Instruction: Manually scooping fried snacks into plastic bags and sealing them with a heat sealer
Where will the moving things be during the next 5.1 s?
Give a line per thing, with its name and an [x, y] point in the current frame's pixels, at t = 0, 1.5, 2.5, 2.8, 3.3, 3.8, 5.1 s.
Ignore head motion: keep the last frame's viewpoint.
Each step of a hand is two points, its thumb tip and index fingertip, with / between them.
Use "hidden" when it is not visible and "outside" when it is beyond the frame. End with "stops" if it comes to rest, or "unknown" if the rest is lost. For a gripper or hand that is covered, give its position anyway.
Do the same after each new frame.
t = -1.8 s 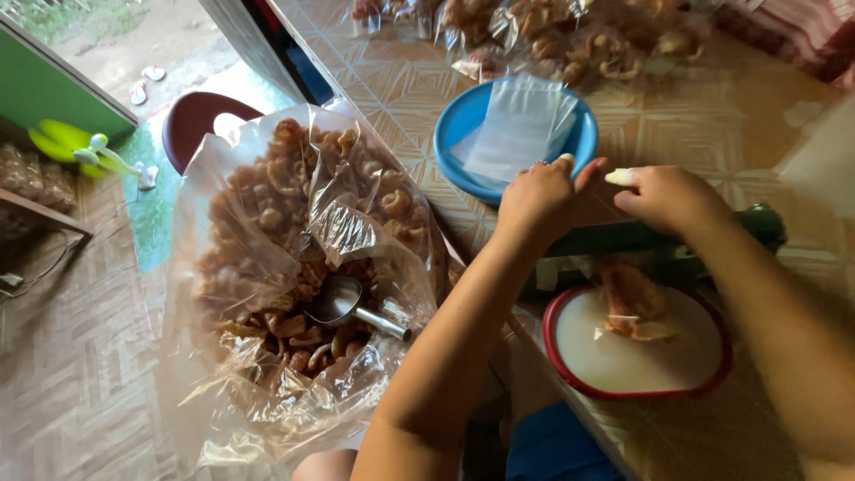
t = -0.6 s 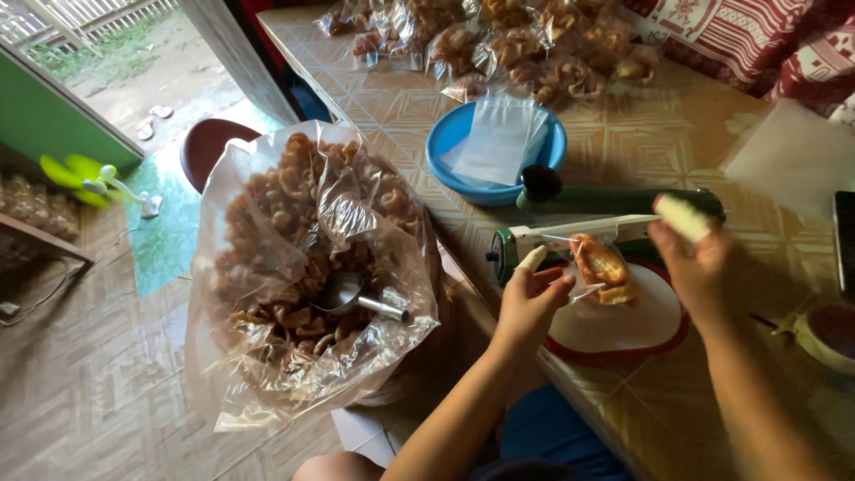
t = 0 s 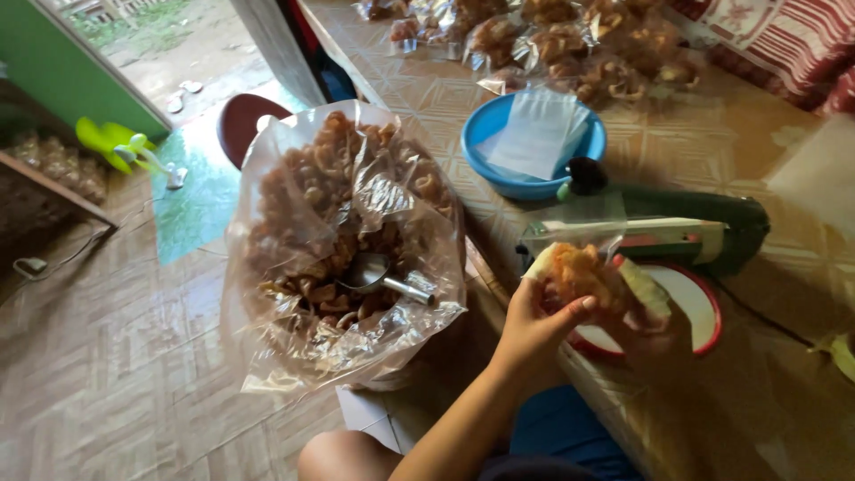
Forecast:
metal scoop: [373, 274] [373, 274] [373, 274] [373, 274] [373, 274] [373, 274] [391, 250]
small clear plastic snack bag: hidden hidden hidden hidden [539, 129] [544, 132] [224, 291]
left hand: [593, 300]/[584, 260] [560, 255]/[575, 215] [560, 255]/[556, 228] [562, 256]/[559, 221] [515, 159]/[521, 165] [522, 160]/[543, 145] [222, 283]/[216, 287]
right hand: [591, 314]/[613, 268] [554, 350]/[558, 343] [552, 373]/[533, 371] [544, 367]/[536, 349] [595, 368]/[575, 335] [609, 362]/[586, 324] [417, 245]/[416, 242]

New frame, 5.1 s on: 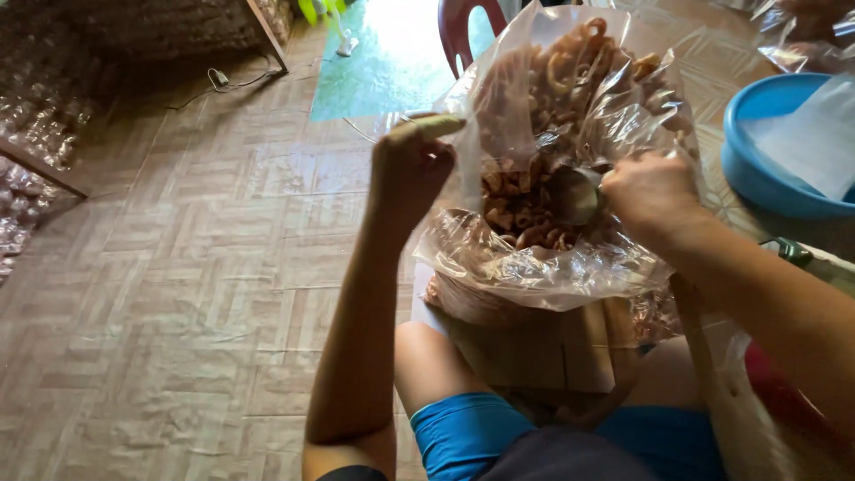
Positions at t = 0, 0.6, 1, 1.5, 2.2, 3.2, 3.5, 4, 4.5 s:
metal scoop: [578, 195] [550, 229] [543, 237] [533, 239] [629, 191] [659, 184] [651, 196] [629, 205] [620, 201]
small clear plastic snack bag: [462, 158] [485, 176] [491, 176] [494, 161] [499, 147] [545, 216] [557, 216] stops
left hand: [466, 149]/[455, 151] [474, 165]/[477, 149] [469, 167]/[477, 143] [469, 139]/[475, 127] [499, 149]/[490, 102] [547, 203]/[566, 190] [536, 198]/[551, 164] [565, 214]/[561, 206] [552, 214]/[551, 202]
right hand: [622, 202]/[622, 198] [593, 217]/[588, 221] [593, 239]/[575, 237] [539, 270]/[526, 243] [678, 233]/[658, 206] [711, 235]/[707, 196] [706, 242]/[697, 204] [713, 227]/[686, 215] [698, 219]/[685, 215]

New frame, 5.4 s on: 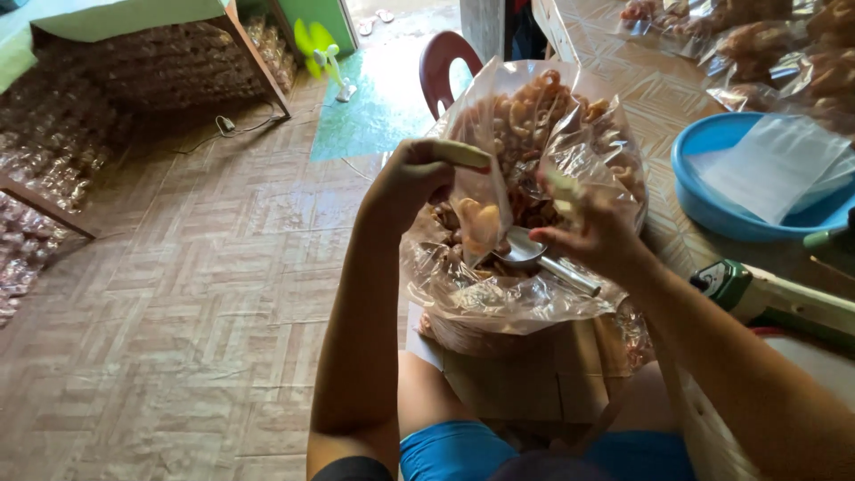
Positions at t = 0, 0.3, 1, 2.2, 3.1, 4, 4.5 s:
green heat sealer: [791, 297] [791, 297] [791, 297] [791, 297] [791, 297] outside outside
small clear plastic snack bag: [478, 214] [533, 229] [524, 235] outside [737, 302] [810, 371] [798, 372]
left hand: [454, 177]/[468, 169] [494, 135]/[511, 107] [514, 260]/[503, 209] outside [674, 244]/[657, 216] [780, 270]/[784, 266] [809, 246]/[799, 238]
right hand: [516, 238]/[532, 176] [533, 188]/[542, 183] [571, 238]/[571, 205] outside [756, 229]/[754, 227] [850, 282]/[823, 272] [843, 267]/[851, 265]

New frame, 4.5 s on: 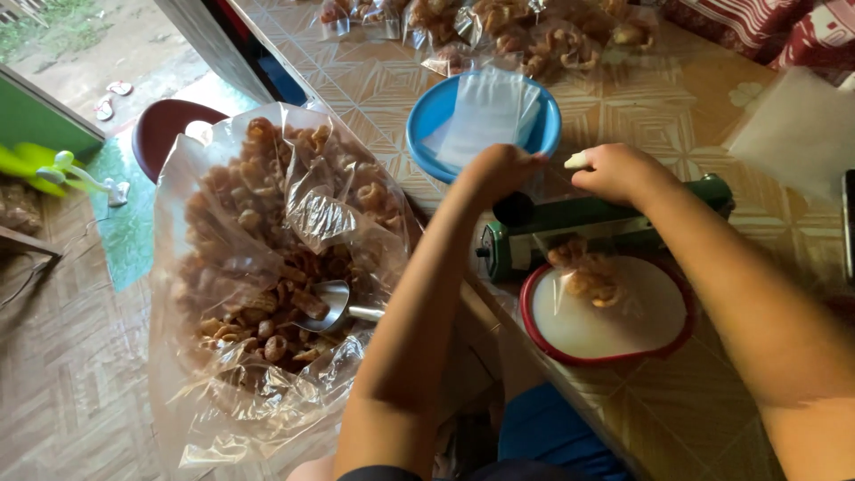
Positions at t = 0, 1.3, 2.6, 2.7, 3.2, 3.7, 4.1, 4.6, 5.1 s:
metal scoop: [329, 306] [329, 306] [329, 306] [329, 306] [333, 311] [331, 288] [330, 324] [290, 349] [329, 274]
green heat sealer: [604, 230] [623, 224] [572, 222] stops
small clear plastic snack bag: hidden hidden [492, 124] [487, 117] [300, 226] [108, 356] [168, 343] [156, 321] [202, 304]
left hand: [541, 172]/[533, 167] [576, 149]/[541, 181] [496, 132]/[481, 89] [486, 112]/[466, 85] [279, 188]/[258, 168] [21, 356]/[73, 332] [150, 351]/[150, 318] [115, 357]/[125, 313] [183, 339]/[187, 295]
right hand: [568, 177]/[575, 169] [600, 286]/[589, 239] [572, 117]/[566, 72] [565, 156]/[554, 161] [375, 337]/[384, 318] [360, 274]/[359, 281] [362, 303]/[355, 303] [328, 364]/[308, 347] [386, 302]/[359, 278]

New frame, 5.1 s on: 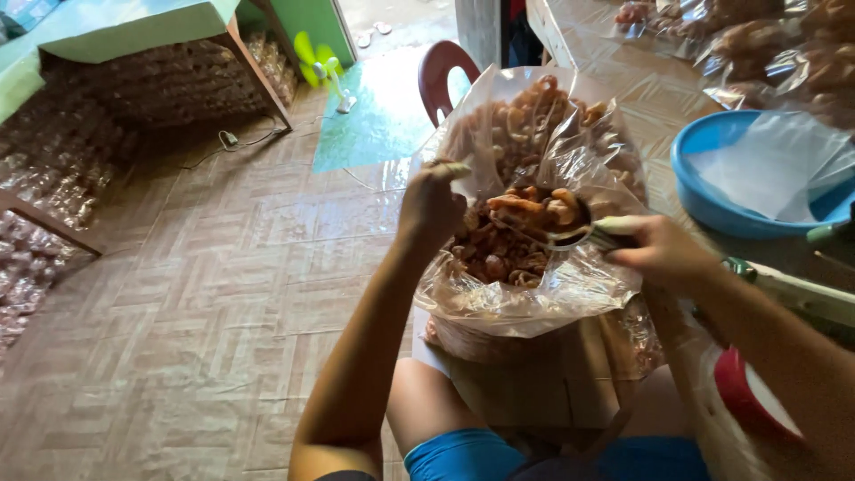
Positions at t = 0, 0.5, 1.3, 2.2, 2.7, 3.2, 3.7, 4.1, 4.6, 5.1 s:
metal scoop: [554, 219] [585, 217] [557, 216] [508, 256] stops
small clear plastic snack bag: [476, 184] [519, 233] [519, 236] [551, 217] [843, 256] outside outside outside [764, 275] [835, 352]
left hand: [449, 201]/[470, 172] [520, 221]/[528, 213] [515, 233]/[511, 226] [533, 163]/[562, 150] [854, 305]/outside outside outside [836, 295]/outside [690, 235]/[670, 203] [774, 267]/[759, 249]
right hand: [605, 263]/[586, 233] [656, 244]/[632, 226] [600, 217]/[593, 196] [572, 237]/[579, 212] outside outside outside outside [782, 215]/[777, 201] outside

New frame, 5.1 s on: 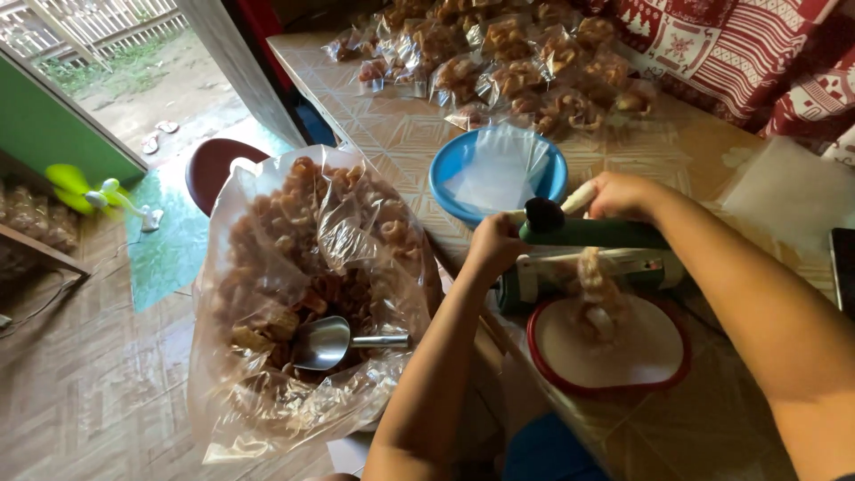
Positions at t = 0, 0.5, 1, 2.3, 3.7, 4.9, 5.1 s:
metal scoop: [329, 343] [329, 343] [329, 343] [329, 343] [329, 343] [325, 335] [350, 290]
green heat sealer: [604, 257] [605, 262] [606, 267] [612, 262] [566, 260] stops
small clear plastic snack bag: [597, 297] [601, 326] [594, 322] [593, 308] hidden hidden hidden
small clear plastic snack bag: hidden hidden hidden hidden [497, 173] [147, 342] [158, 366]
left hand: [535, 250]/[522, 239] [544, 253]/[546, 244] [553, 222]/[532, 221] [577, 189]/[555, 224] [509, 219]/[517, 214] [144, 352]/[108, 327] [162, 365]/[130, 344]
right hand: [588, 236]/[578, 225] [593, 247]/[570, 242] [587, 230]/[583, 223] [593, 315]/[588, 273] [620, 186]/[609, 158] [365, 327]/[369, 327] [384, 289]/[387, 285]

